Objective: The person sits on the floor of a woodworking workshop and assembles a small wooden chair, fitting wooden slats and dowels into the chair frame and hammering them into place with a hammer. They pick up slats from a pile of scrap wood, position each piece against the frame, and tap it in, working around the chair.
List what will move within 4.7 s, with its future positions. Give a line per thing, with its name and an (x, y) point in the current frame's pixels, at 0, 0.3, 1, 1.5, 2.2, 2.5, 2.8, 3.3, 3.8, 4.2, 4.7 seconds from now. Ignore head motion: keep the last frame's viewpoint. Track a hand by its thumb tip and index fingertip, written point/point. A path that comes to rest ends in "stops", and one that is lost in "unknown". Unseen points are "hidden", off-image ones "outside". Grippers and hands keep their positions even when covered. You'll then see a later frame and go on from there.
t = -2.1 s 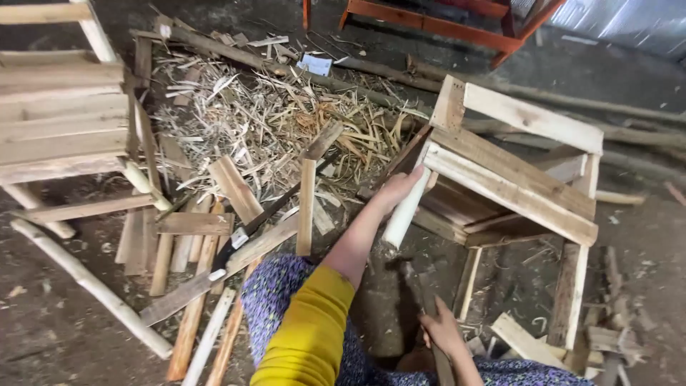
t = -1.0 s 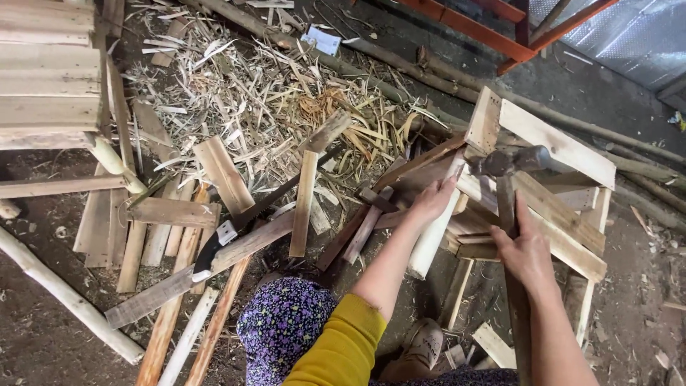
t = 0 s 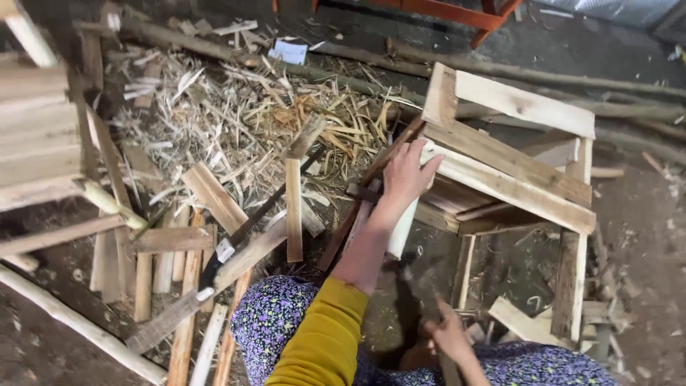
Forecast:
hammer with long wooden handle: (434, 322) (405, 358) (404, 350) hidden hidden hidden hidden hidden (408, 354) (506, 337) (560, 285)
pale flat wooden slat: (508, 188) (508, 188) (508, 188) (505, 203) (516, 208) (522, 204) (543, 210) stops
left hand: (439, 157)/(423, 141) (436, 155)/(425, 157) (430, 157)/(416, 160) (419, 165)/(405, 167) (431, 165)/(416, 169) (437, 171)/(420, 156) (396, 175)/(398, 153) (416, 192)/(400, 167) (436, 208)/(424, 178) (437, 214)/(422, 174) (449, 212)/(434, 177)
right hand: (430, 327)/(437, 296) (389, 353)/(391, 330) (383, 321)/(384, 307) (496, 222)/(526, 194) (532, 212)/(538, 189) (531, 207)/(538, 185) (523, 232)/(519, 193) (394, 308)/(394, 309) (383, 330)/(383, 336) (469, 343)/(473, 317) (510, 245)/(514, 223)

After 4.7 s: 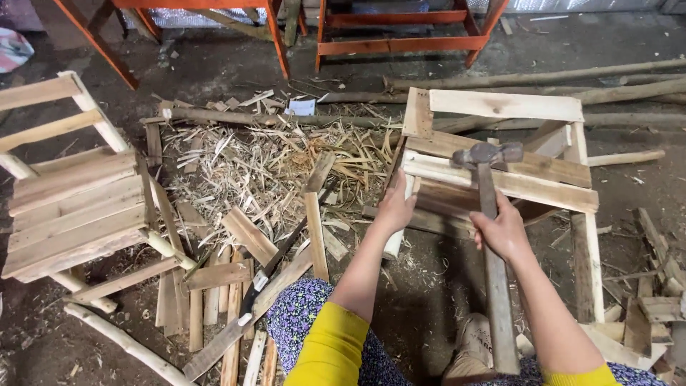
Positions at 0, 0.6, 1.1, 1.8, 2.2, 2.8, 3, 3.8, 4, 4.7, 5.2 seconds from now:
hammer with long wooden handle: (492, 231) (465, 222) (460, 225) (446, 350) (420, 345) (418, 335) stops
left hand: (418, 197)/(404, 170) (416, 195)/(403, 168) (418, 195)/(404, 168) (411, 194)/(397, 163) (413, 195)/(398, 167) (424, 194)/(409, 168) (423, 193)/(407, 167) (421, 157)/(402, 161) (419, 156)/(403, 159) (402, 182)/(388, 192) (363, 231)/(348, 219)
right hand: (475, 217)/(479, 199) (450, 206)/(454, 189) (446, 208)/(452, 189) (428, 315)/(436, 301) (411, 295)/(417, 292) (526, 199)/(510, 203) (524, 196)/(509, 201) (524, 192)/(514, 198) (525, 189)/(516, 194) (527, 190)/(511, 196) (436, 283)/(437, 284)

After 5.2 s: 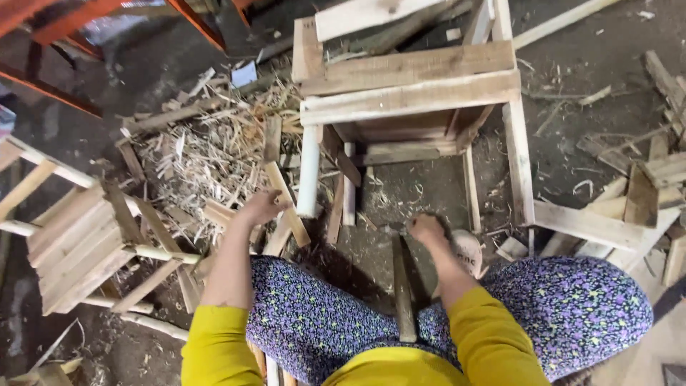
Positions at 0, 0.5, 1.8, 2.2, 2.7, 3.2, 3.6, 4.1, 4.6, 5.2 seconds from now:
pale flat wooden slat: (409, 100) (409, 100) (409, 100) (409, 100) (409, 100) (403, 94) (428, 96) (444, 92) (332, 145) (173, 192)
left hand: (290, 207)/(279, 197) (284, 233)/(275, 222) (308, 143)/(306, 133) (309, 139)/(300, 122) (291, 140)/(293, 125) (314, 137)/(303, 115) (313, 140)/(306, 123) (324, 143)/(309, 129) (313, 158)/(305, 128) (225, 207)/(227, 187)
right hand: (408, 222)/(413, 222) (391, 263)/(399, 246) (392, 264)/(392, 267) (394, 263)/(393, 269) (411, 247)/(408, 241) (337, 135)/(315, 107) (364, 117)/(345, 100) (373, 110)/(371, 102) (290, 137)/(264, 109) (377, 183)/(367, 180)

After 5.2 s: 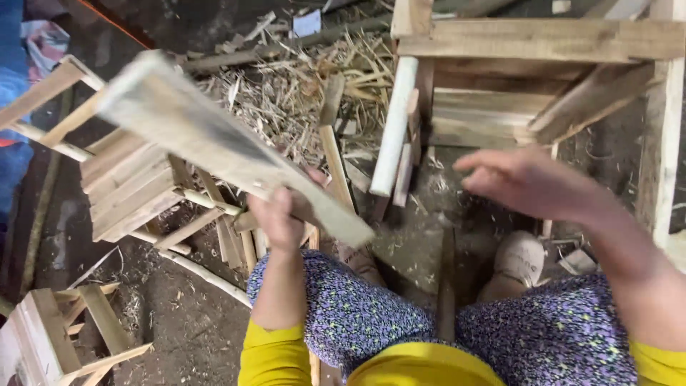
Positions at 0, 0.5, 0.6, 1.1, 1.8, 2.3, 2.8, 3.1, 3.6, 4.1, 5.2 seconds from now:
hammer with long wooden handle: hidden (440, 270) (441, 274) (463, 282) (528, 254) (514, 251) (502, 248) (496, 241) (496, 245) (519, 243) (525, 255)
pale flat wooden slat: (230, 153) (348, 194) (345, 195) (379, 218) (448, 204) (443, 187) (445, 187) (439, 183) (445, 186) (447, 191) (448, 193)
left hand: (291, 185)/(295, 161) (360, 200)/(357, 198) (356, 200)/(352, 195) (390, 225)/(384, 216) (452, 208)/(445, 189) (453, 199)/(445, 182) (453, 201)/(446, 182) (450, 203)/(440, 182) (453, 207)/(443, 187) (453, 209)/(445, 188) (452, 211)/(451, 190)
right hand: (471, 184)/(457, 177) (439, 237)/(461, 240) (433, 243)/(455, 245) (441, 251)/(442, 254) (499, 253)/(516, 242) (491, 256)/(513, 222) (491, 257)/(506, 228) (488, 258)/(498, 220) (485, 264)/(497, 226) (507, 255)/(530, 211) (504, 264)/(527, 217)

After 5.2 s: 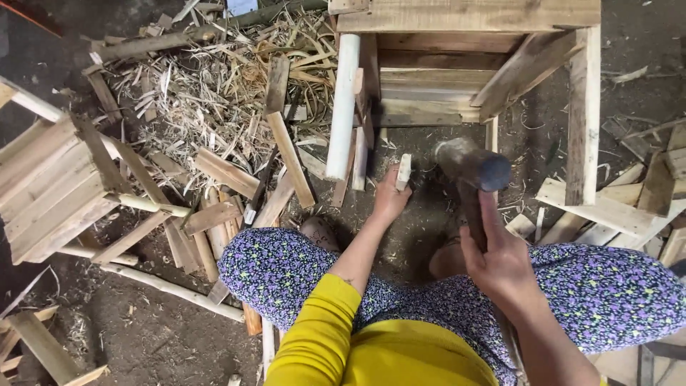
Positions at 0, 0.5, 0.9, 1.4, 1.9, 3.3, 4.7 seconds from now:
hammer with long wooden handle: (475, 220) (478, 221) (469, 220) (464, 232) (457, 242) (458, 261) (419, 216)
pale flat wooden slat: (403, 175) (397, 171) (402, 173) (404, 176) (413, 174) (392, 206) (336, 227)
left hand: (408, 190)/(405, 170) (406, 188)/(392, 164) (406, 192)/(399, 171) (405, 192)/(404, 171) (409, 192)/(410, 177) (380, 238)/(371, 227) (306, 238)/(307, 228)
right hand: (458, 231)/(474, 184) (458, 232)/(472, 186) (461, 238)/(470, 191) (448, 242)/(465, 198) (438, 255)/(456, 213) (447, 275)/(458, 239) (405, 215)/(407, 218)

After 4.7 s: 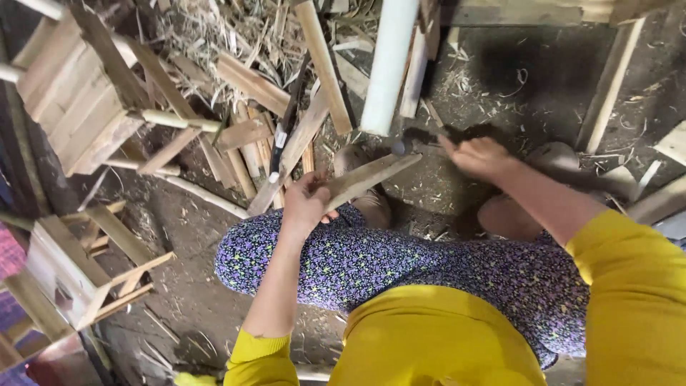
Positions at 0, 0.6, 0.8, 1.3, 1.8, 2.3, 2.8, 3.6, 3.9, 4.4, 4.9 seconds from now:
hammer with long wooden handle: (477, 159) (474, 170) (475, 169) (465, 169) (465, 171) (466, 173) (467, 163) (473, 178) (478, 179) (481, 181) (479, 172)
pale flat wooden slat: (364, 179) (357, 183) (357, 183) (356, 185) (356, 185) (356, 188) (353, 190) (366, 191) (371, 190) (377, 191) (260, 162)
left hand: (326, 192)/(329, 177) (312, 198)/(327, 182) (316, 207)/(333, 189) (311, 209)/(329, 194) (315, 209)/(333, 200) (320, 208)/(338, 202) (328, 211)/(324, 190) (355, 231)/(347, 208) (354, 218)/(340, 201) (378, 220)/(375, 210) (329, 192)/(318, 181)
right hand: (458, 157)/(460, 160) (462, 162)/(452, 156) (455, 167)/(452, 157) (437, 169)/(439, 163) (445, 171)/(443, 160) (444, 172)/(442, 163) (447, 164)/(453, 151) (440, 151)/(448, 155) (444, 157)/(460, 148) stops

